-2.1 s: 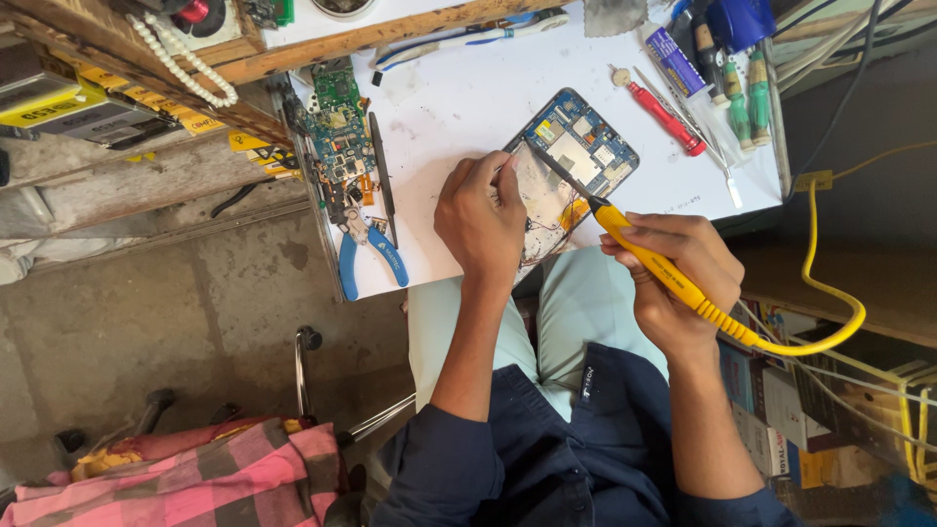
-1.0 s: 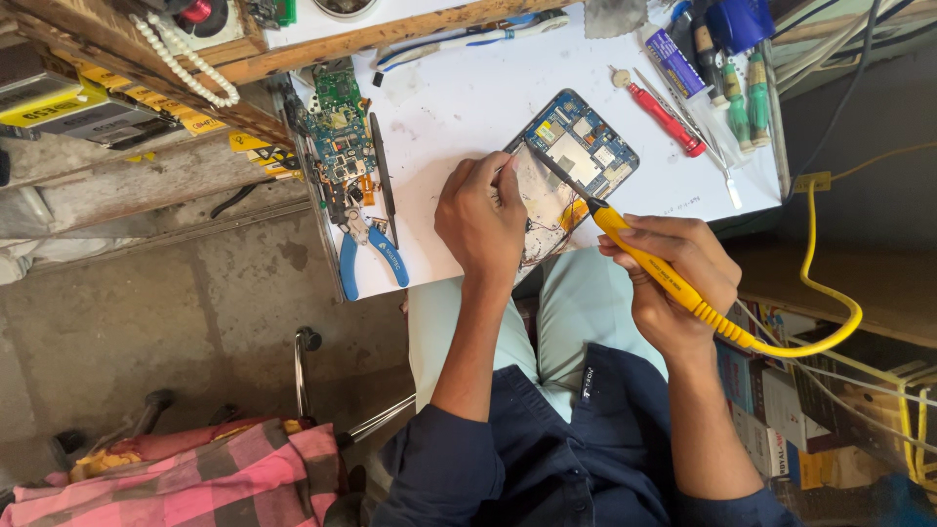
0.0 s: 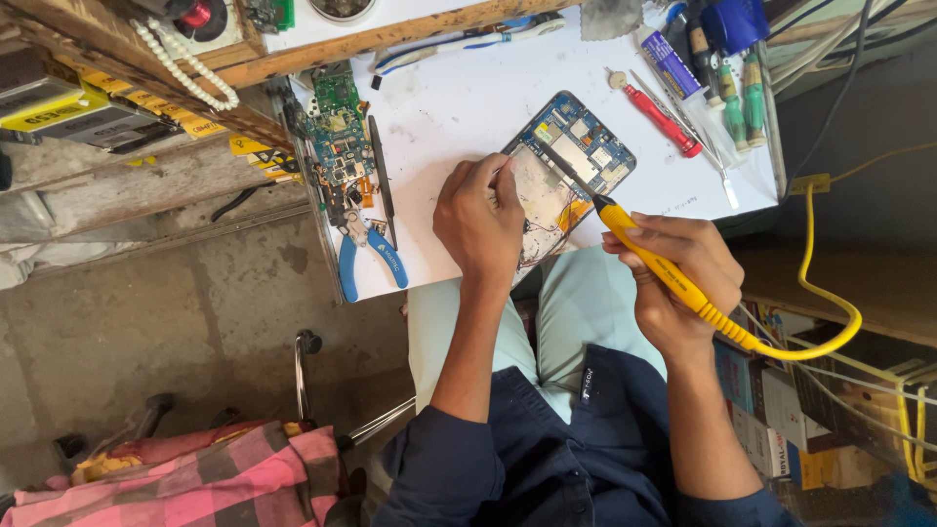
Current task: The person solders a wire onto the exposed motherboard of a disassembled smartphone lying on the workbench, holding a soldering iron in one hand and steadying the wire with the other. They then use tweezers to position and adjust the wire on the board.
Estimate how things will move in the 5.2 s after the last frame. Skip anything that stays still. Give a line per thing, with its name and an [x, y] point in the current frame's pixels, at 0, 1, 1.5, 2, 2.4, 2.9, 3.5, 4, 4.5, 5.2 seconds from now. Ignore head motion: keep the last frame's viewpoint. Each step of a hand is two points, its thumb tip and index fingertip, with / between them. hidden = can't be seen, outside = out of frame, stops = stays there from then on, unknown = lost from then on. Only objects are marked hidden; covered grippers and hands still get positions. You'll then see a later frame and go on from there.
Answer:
yellow soldering iron: [653, 261] [650, 262] [649, 261] [647, 262] [647, 263] [644, 264] [651, 263] [656, 262] [690, 245] [751, 220]
right hand: [621, 242]/[632, 236] [617, 243]/[629, 236] [617, 242]/[627, 237] [615, 243]/[625, 237] [615, 243]/[626, 239] [612, 246]/[624, 240] [618, 244]/[627, 235] [620, 243]/[632, 235] [664, 234]/[672, 226] [767, 225]/[764, 211]

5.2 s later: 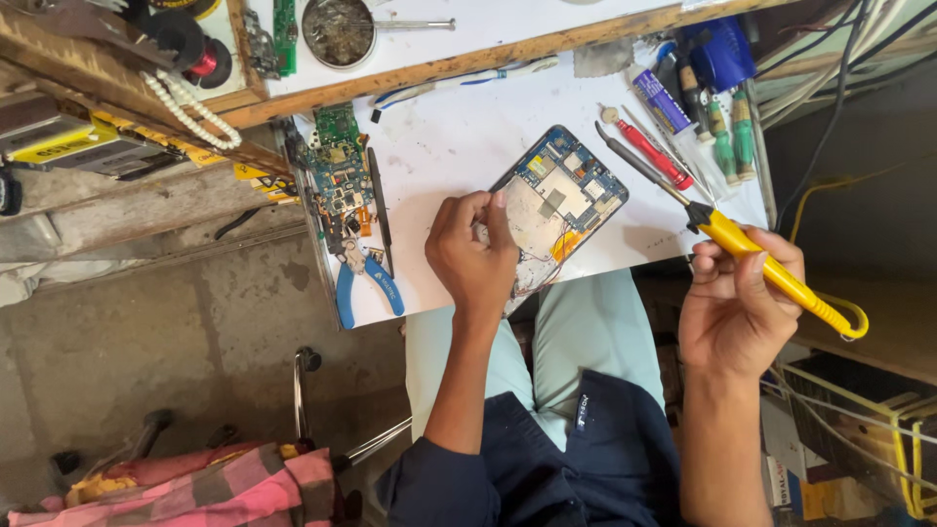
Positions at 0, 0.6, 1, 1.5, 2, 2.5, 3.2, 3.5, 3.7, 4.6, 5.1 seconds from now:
yellow soldering iron: [744, 249] [746, 252] [750, 251] [760, 240] [753, 259] [749, 261] [748, 263] [719, 278] [690, 296] [664, 303] [662, 304]
left hand: [497, 195]/[493, 203] [464, 211]/[464, 221] [400, 242]/[415, 231] [389, 294]/[387, 275] [461, 262]/[442, 237] [480, 235]/[475, 220] [513, 211]/[512, 193] [500, 221]/[505, 211] stops
right hand: [760, 254]/[757, 241] [760, 257]/[755, 244] [766, 255]/[761, 242] [789, 253]/[776, 242] [779, 267]/[766, 260] [773, 269]/[762, 263] [771, 272]/[760, 266] [724, 285]/[721, 273] [675, 295]/[680, 282] [647, 303]/[651, 287] [644, 303]/[649, 287]

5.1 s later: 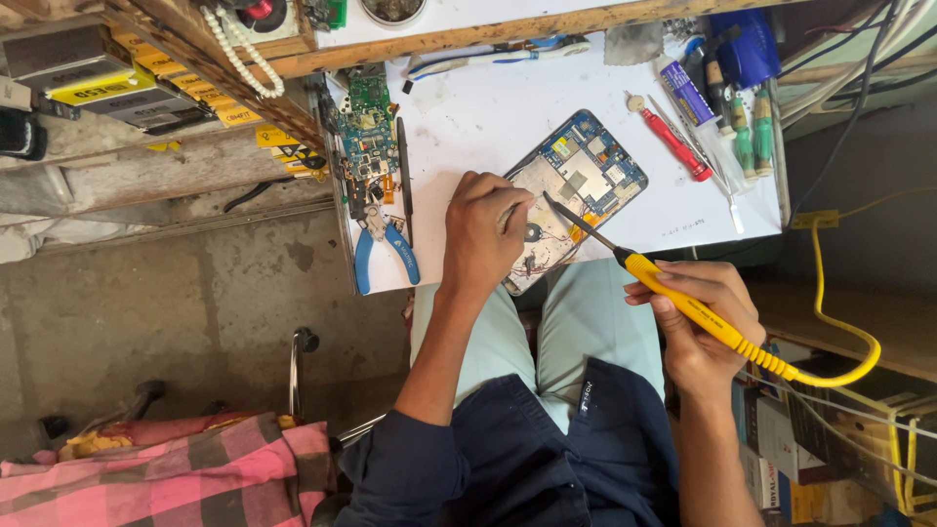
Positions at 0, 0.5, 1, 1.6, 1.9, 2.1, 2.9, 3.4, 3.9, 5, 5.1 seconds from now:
yellow soldering iron: [672, 293] [660, 307] [659, 308] [656, 309] [664, 310] [660, 309] [656, 309] [652, 311] [633, 320] stops
right hand: [654, 291]/[660, 277] [637, 297]/[647, 286] [638, 297]/[647, 289] [630, 300]/[644, 289] [641, 296]/[651, 287] [638, 297]/[647, 288] [634, 298]/[644, 288] [629, 298]/[640, 288] [627, 308]/[623, 295] [633, 309]/[624, 296] [634, 309]/[623, 296]

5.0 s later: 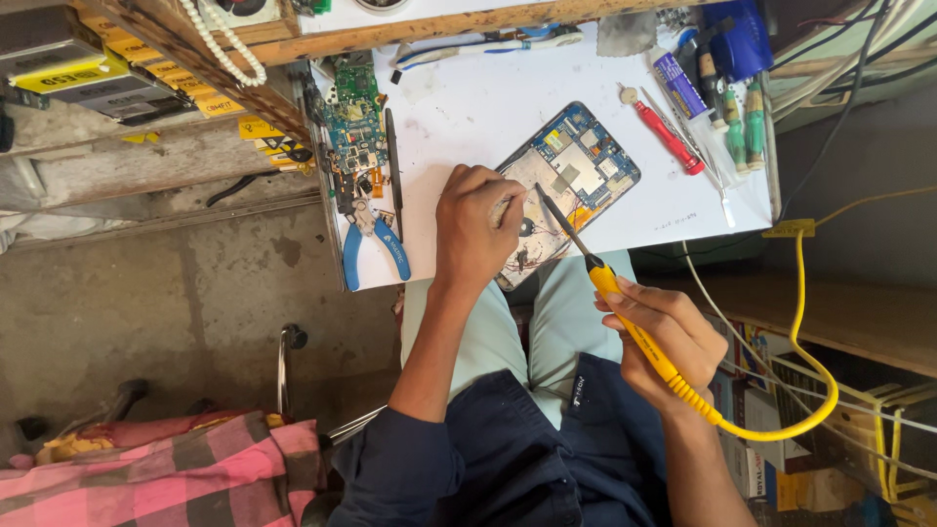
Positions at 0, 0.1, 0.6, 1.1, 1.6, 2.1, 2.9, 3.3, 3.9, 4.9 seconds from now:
right hand: [625, 303]/[617, 291] [627, 304]/[615, 291] [627, 305]/[616, 292] [624, 313]/[607, 299] [617, 309]/[598, 298] [619, 304]/[614, 296] [618, 312]/[609, 300] [611, 305]/[598, 292] [618, 307]/[612, 297] [618, 313]/[605, 298]

